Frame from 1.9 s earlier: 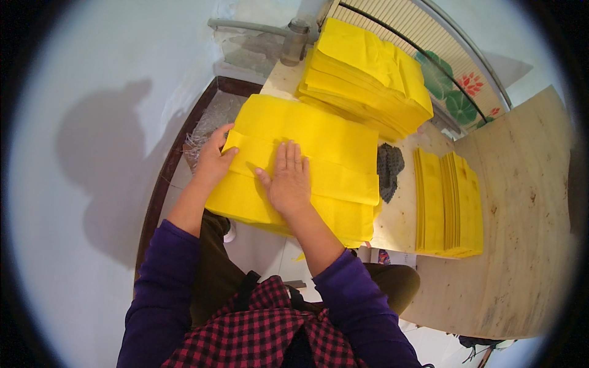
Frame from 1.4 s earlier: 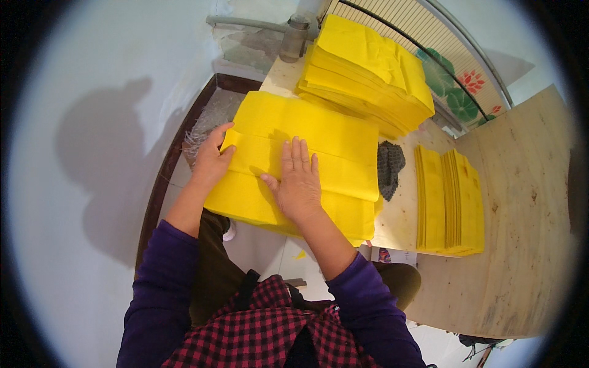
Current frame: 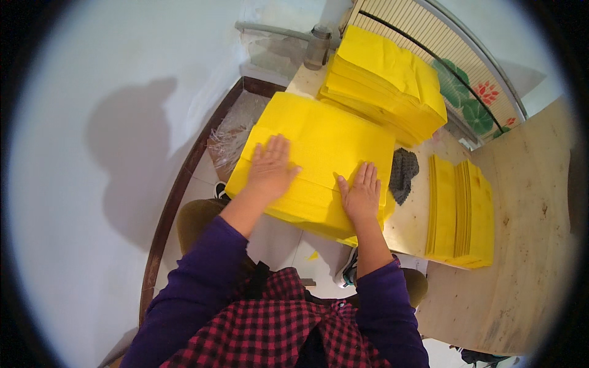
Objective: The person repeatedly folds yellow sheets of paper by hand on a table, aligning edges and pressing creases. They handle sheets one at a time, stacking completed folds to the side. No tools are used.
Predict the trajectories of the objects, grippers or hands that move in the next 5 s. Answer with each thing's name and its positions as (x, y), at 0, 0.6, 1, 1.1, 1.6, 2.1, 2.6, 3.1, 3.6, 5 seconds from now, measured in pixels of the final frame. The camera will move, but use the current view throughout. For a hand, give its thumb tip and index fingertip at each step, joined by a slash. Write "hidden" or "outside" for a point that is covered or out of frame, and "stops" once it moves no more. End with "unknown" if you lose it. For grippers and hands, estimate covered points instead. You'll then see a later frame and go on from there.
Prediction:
folded yellow paper sheets: (320, 147) (324, 145) (325, 147) (325, 147) (323, 147) (323, 145) (322, 146) (320, 151) (319, 150) (316, 161)
left hand: (298, 168)/(285, 141) (331, 160)/(324, 140) (293, 158)/(284, 134) (275, 152)/(264, 130) (252, 162)/(255, 160) (242, 146)/(249, 148) (251, 124)/(258, 130) (263, 111)/(269, 116) (267, 113)/(269, 113) (257, 136)/(257, 128)
right hand: (340, 178)/(367, 165) (298, 173)/(312, 149) (349, 183)/(370, 168) (356, 185)/(377, 171) (372, 201)/(366, 195) (393, 198)/(379, 192) (394, 171)/(385, 170) (394, 152)/(389, 151) (390, 151)/(389, 153) (380, 181)/(383, 179)

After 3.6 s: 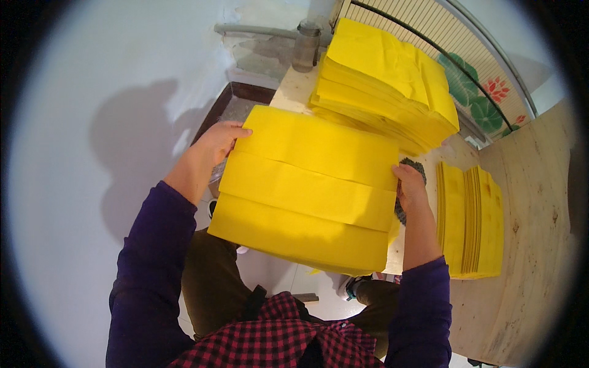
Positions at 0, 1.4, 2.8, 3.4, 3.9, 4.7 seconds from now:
folded yellow paper sheets: (313, 168) (310, 184) (308, 183) (313, 185) (309, 183) (311, 180)
left hand: (251, 130)/(254, 129) (241, 158)/(241, 150) (226, 155)/(237, 154) (273, 154)/(283, 136) (318, 185)/(317, 155) (307, 181)/(298, 150)
right hand: (394, 164)/(392, 165) (384, 200)/(386, 198) (385, 203)/(387, 198) (385, 202)/(387, 197) (385, 204)/(384, 202) (319, 183)/(345, 163)

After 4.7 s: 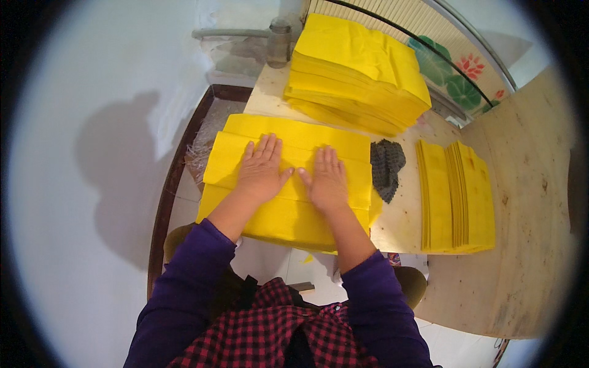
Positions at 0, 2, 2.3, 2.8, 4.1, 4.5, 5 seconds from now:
folded yellow paper sheets: (291, 167) (302, 161) (319, 191) (397, 225) (433, 203) (437, 196) (437, 196)
left hand: (287, 168)/(277, 140) (274, 210)/(287, 206) (275, 197)/(295, 191) (372, 183)/(374, 174) (429, 156)/(428, 152) (432, 144)/(421, 129) (301, 154)/(306, 136)
right hand: (299, 169)/(323, 149) (358, 162)/(362, 152) (379, 187)/(377, 182) (425, 265)/(425, 262) (442, 255)/(445, 249) (441, 262)/(446, 255) (430, 256)/(430, 252)

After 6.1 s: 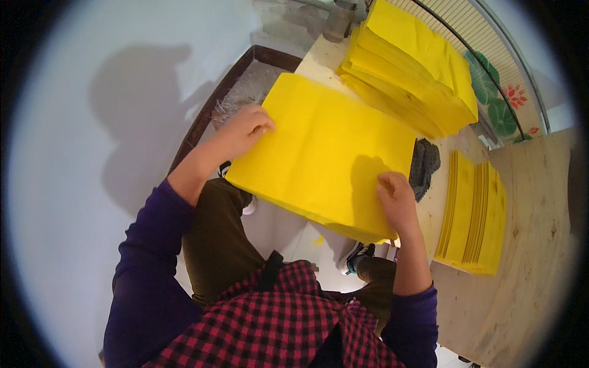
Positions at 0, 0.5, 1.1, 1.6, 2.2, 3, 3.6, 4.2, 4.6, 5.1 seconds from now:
left hand: (264, 127)/(270, 126) (265, 125)/(274, 122) (281, 103)/(289, 99) (274, 119)/(283, 115) (270, 123)/(279, 119) (271, 125)/(280, 122) (271, 116)/(282, 112) (257, 138)/(269, 129) (240, 158)/(252, 146) (242, 159)/(248, 151)
right hand: (383, 186)/(385, 175) (391, 181)/(394, 169) (396, 166)/(399, 155) (401, 159)/(403, 150) (395, 166)/(397, 156) (392, 172)/(394, 161) (391, 174)/(396, 162) (393, 187)/(396, 172) (404, 223)/(406, 210) (411, 238)/(414, 226)

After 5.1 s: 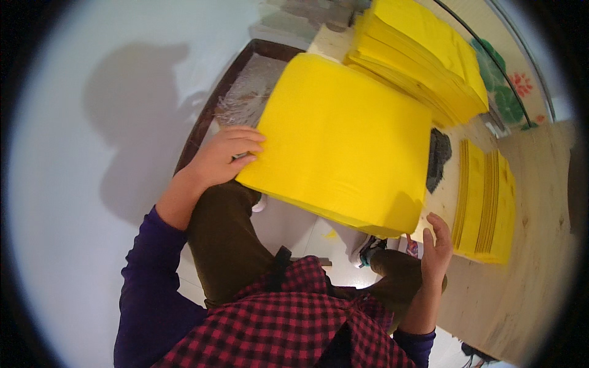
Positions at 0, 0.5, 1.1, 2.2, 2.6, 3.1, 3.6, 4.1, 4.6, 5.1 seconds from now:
left hand: (251, 158)/(257, 149) (247, 154)/(252, 150) (246, 150)/(255, 137) (261, 123)/(262, 105) (260, 123)/(263, 105) (318, 147)/(336, 129) (389, 210)/(403, 194) (383, 221)/(400, 195) (386, 213)/(398, 196) (390, 202)/(395, 197)
right hand: (427, 231)/(429, 220) (424, 241)/(427, 230) (427, 225)/(432, 210) (424, 211)/(426, 195) (422, 214)/(425, 197) (412, 225)/(423, 205) (394, 230)/(413, 204) (395, 227)/(413, 199) (401, 210)/(424, 187) (413, 220)/(421, 211)

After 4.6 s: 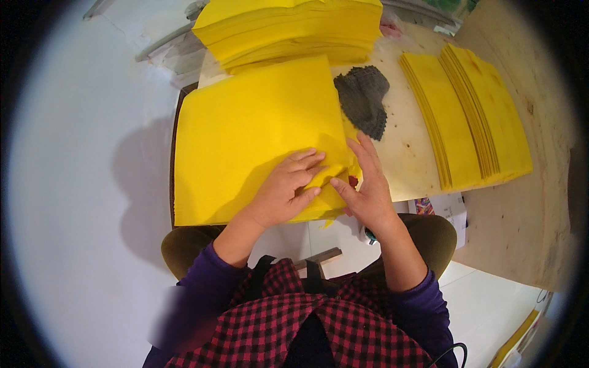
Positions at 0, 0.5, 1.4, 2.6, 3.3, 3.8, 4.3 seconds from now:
left hand: (318, 193)/(325, 168) (315, 181)/(323, 171) (313, 179)/(312, 179) (314, 182)/(315, 174) (316, 190)/(318, 172) (313, 184)/(311, 180) (313, 182)/(306, 183)
right hand: (337, 181)/(351, 142) (358, 185)/(361, 171) (373, 111)/(377, 111) (338, 176)/(341, 174) (334, 165)/(336, 164) (342, 175)/(344, 175) (333, 179)/(337, 179)

